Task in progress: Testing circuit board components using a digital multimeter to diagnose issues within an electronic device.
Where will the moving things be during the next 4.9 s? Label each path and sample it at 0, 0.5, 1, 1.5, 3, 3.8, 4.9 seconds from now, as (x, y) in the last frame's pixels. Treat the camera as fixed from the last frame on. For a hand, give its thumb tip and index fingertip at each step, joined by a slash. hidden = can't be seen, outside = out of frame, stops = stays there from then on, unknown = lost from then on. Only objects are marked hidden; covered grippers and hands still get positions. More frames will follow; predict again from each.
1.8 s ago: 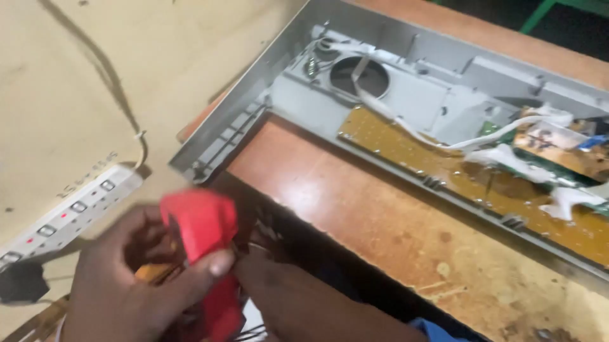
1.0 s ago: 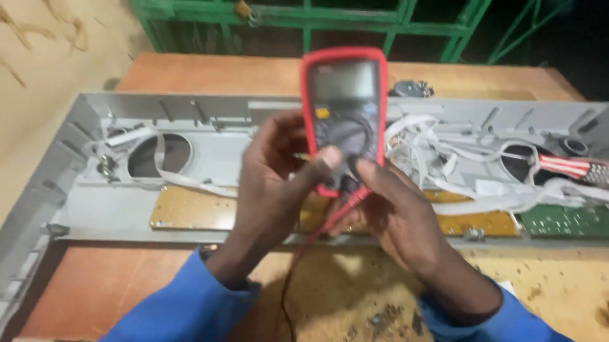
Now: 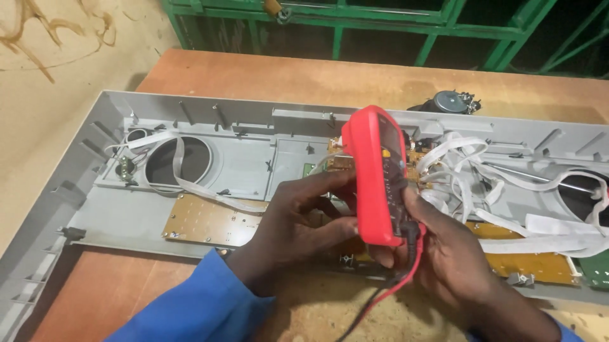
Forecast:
red digital multimeter: (379, 178) (378, 174) (382, 174) (382, 181) (375, 193) (379, 200) (255, 128)
left hand: (360, 226)/(364, 172) (357, 223)/(373, 201) (367, 227)/(373, 197) (343, 230)/(356, 183) (345, 198)/(377, 185) (347, 200)/(382, 185) (262, 136)/(264, 125)
right hand: (410, 191)/(377, 221) (405, 188)/(371, 241) (407, 192)/(372, 239) (410, 197)/(374, 203) (384, 224)/(402, 197) (381, 229)/(395, 216) (429, 294)/(386, 309)

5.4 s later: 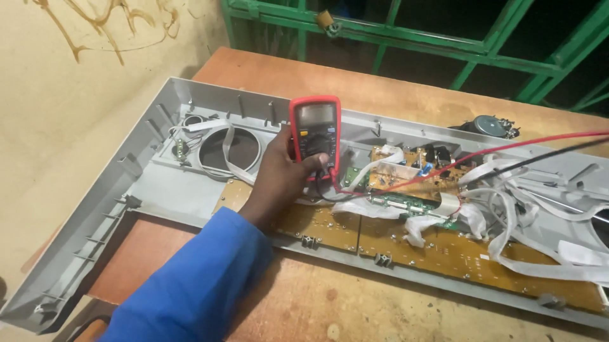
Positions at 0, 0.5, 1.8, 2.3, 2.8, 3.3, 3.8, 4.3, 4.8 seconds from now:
red digital multimeter: (316, 140) (311, 139) (283, 133) stops
red test probe with lead: hidden (587, 253) hidden (457, 289) (464, 246) outside (579, 239) (467, 236) (450, 238)
black test probe with lead: hidden hidden hidden (462, 297) (463, 265) outside (551, 237) (467, 226) (483, 238)
left hand: (326, 157)/(318, 135) (300, 133)/(314, 137) (276, 135)/(263, 121) (465, 288)/(434, 254) (449, 263)/(431, 254) (214, 296)/(230, 298) (483, 258)/(467, 214) (464, 252)/(444, 232) (451, 264)/(443, 223)

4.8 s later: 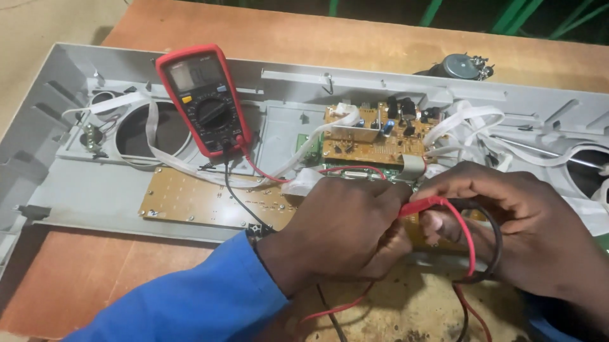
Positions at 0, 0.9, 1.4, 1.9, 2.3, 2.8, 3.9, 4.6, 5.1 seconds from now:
red test probe with lead: (411, 208) (385, 232) (375, 239) (376, 238) (376, 237) (378, 241) stops
black test probe with lead: (447, 204) (472, 238) (465, 239) (468, 242) (467, 247) (446, 237) (467, 256) stops
left hand: (411, 239)/(404, 190) (404, 231)/(409, 215) (398, 233)/(401, 224) (388, 235)/(401, 227) (392, 242)/(399, 229) (394, 248)/(400, 230) (389, 236)/(398, 231) (392, 237)/(396, 232) (395, 236)/(396, 232)
right hand: (426, 234)/(412, 205) (453, 236)/(435, 215) (435, 238)/(426, 222) (436, 237)/(425, 228) (435, 241)/(423, 233) (432, 235)/(421, 225) (428, 245)/(421, 234) stops

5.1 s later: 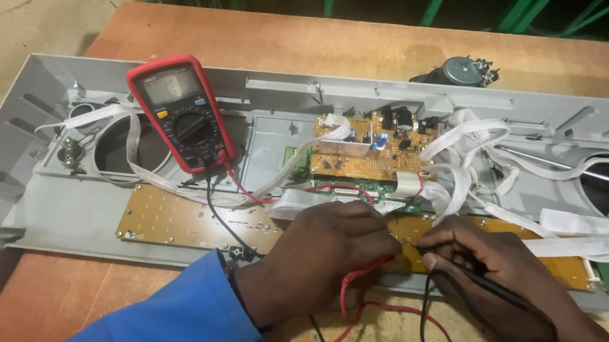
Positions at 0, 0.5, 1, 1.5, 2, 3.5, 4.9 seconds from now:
black test probe with lead: (473, 276) (473, 277) (476, 279) (474, 278) (473, 276) (475, 268) (530, 226)
left hand: (387, 261)/(389, 257) (388, 262)/(387, 260) (385, 261)/(386, 261) (375, 260)/(385, 260) (371, 261)/(388, 257) (392, 260)/(387, 256) (410, 278)/(408, 251)
right hand: (429, 260)/(421, 248) (427, 262)/(421, 252) (428, 264)/(422, 252) (428, 264)/(422, 252) (429, 265)/(423, 251) (430, 258)/(428, 251) (485, 221)/(462, 207)

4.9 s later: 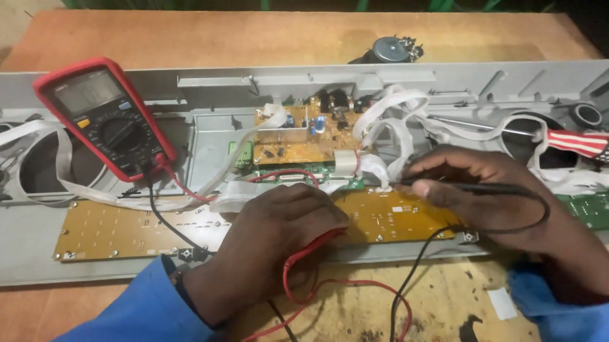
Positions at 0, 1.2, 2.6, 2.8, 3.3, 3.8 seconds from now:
red test probe with lead: (319, 242) (428, 209) (241, 255) (245, 254) (242, 264) (238, 265)
black test probe with lead: (457, 186) (546, 181) (377, 213) (366, 245) (391, 253) (372, 247)
left hand: (349, 250)/(348, 226) (446, 208)/(446, 203) (259, 260)/(268, 242) (273, 262)/(277, 243) (264, 255)/(280, 238) (266, 260)/(279, 240)
right hand: (418, 187)/(400, 178) (505, 175)/(467, 161) (360, 221)/(341, 190) (345, 249)/(338, 222) (367, 252)/(363, 239) (339, 249)/(336, 230)

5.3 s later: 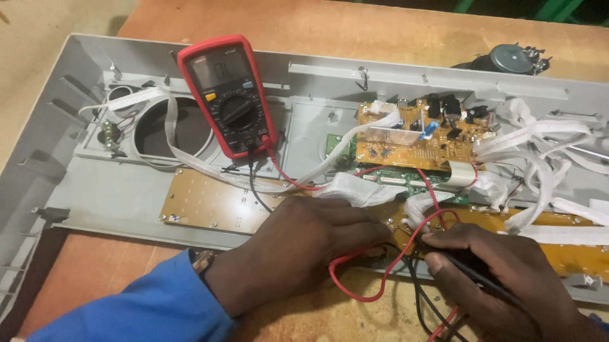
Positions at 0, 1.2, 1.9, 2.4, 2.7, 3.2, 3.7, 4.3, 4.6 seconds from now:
black test probe with lead: (466, 270) (470, 275) (468, 274) (470, 274) (468, 270) (467, 272) (473, 280) (491, 268) (489, 267)
left hand: (382, 256)/(390, 243) (381, 258)/(389, 243) (382, 260)/(389, 242) (383, 266)/(389, 243) (379, 255)/(386, 237) (382, 256)/(389, 241) (385, 262)/(396, 242) (392, 261)/(403, 245) (393, 266)/(404, 246)
right hand: (432, 262)/(425, 244) (433, 262)/(421, 248) (432, 262)/(422, 251) (435, 264)/(426, 246) (434, 261)/(426, 244) (436, 266)/(421, 247) (437, 271)/(432, 254) (455, 256)/(447, 241) (452, 256)/(445, 238)

